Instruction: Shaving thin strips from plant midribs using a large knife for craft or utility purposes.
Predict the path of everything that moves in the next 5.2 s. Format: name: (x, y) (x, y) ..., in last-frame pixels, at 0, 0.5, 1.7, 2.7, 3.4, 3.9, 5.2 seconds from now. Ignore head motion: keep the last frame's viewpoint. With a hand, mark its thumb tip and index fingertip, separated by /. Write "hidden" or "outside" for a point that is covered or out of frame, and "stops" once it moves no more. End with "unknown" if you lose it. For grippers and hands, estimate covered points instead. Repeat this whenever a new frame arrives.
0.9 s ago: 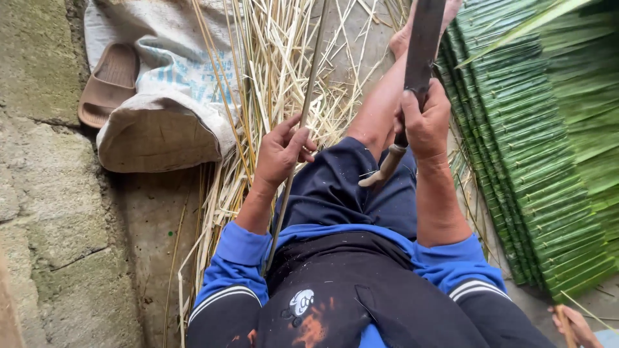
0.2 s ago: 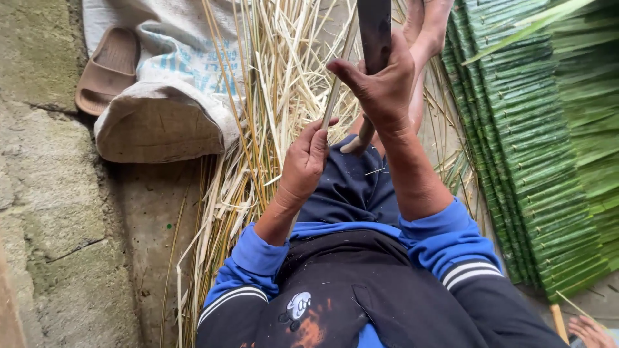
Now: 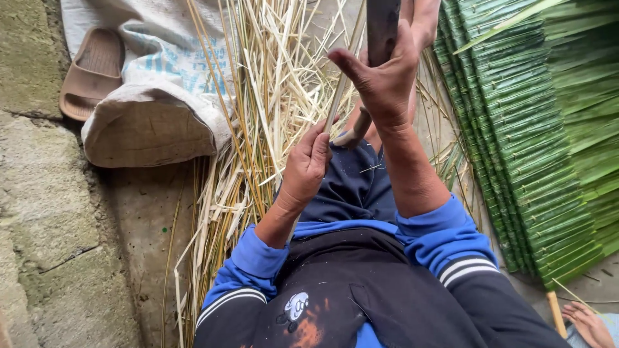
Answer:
large knife with wooden handle: (381, 43) (391, 40) (380, 31) (380, 38) (372, 53) (369, 63) (348, 75)
long pale plant midrib strip: (335, 102) (348, 110) (342, 99) (345, 99) (338, 102) (341, 107) (338, 111)
left hand: (328, 138)/(337, 118) (343, 148)/(343, 122) (332, 145)/(338, 124) (333, 142)/(344, 124) (327, 133)/(338, 117) (333, 138)/(345, 119) (330, 133)/(343, 119)
right hand: (333, 56)/(365, 35) (360, 44)/(379, 20) (348, 37)/(370, 38) (350, 54)/(366, 39) (349, 74)/(361, 50) (343, 77)/(357, 64) (339, 93)/(357, 95)

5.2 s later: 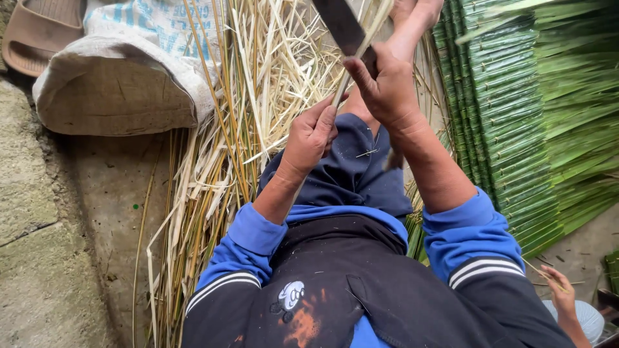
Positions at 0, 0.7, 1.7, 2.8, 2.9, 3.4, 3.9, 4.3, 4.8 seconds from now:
large knife with wooden handle: (356, 43) (351, 45) (348, 60) (339, 77) (341, 81) (323, 91) (364, 70) (365, 73) (348, 84)
long pale plant midrib strip: (342, 85) (340, 95) (340, 103) (334, 117) (330, 119) (320, 119) (334, 113) (339, 117) (339, 119)
left hand: (333, 110)/(347, 94) (320, 137)/(336, 126) (327, 139)/(336, 121) (307, 161)/(322, 161) (308, 157)/(321, 156) (309, 149)/(319, 145) (328, 138)/(334, 126) (333, 144)/(335, 125) (333, 144)/(336, 131)
right hand: (346, 64)/(363, 68) (357, 55)/(363, 80) (333, 94)/(350, 72) (342, 86)/(359, 105) (327, 103)/(356, 97) (334, 102)/(354, 128) (332, 103)/(362, 78) (341, 97)/(357, 85) (334, 102)/(355, 104)

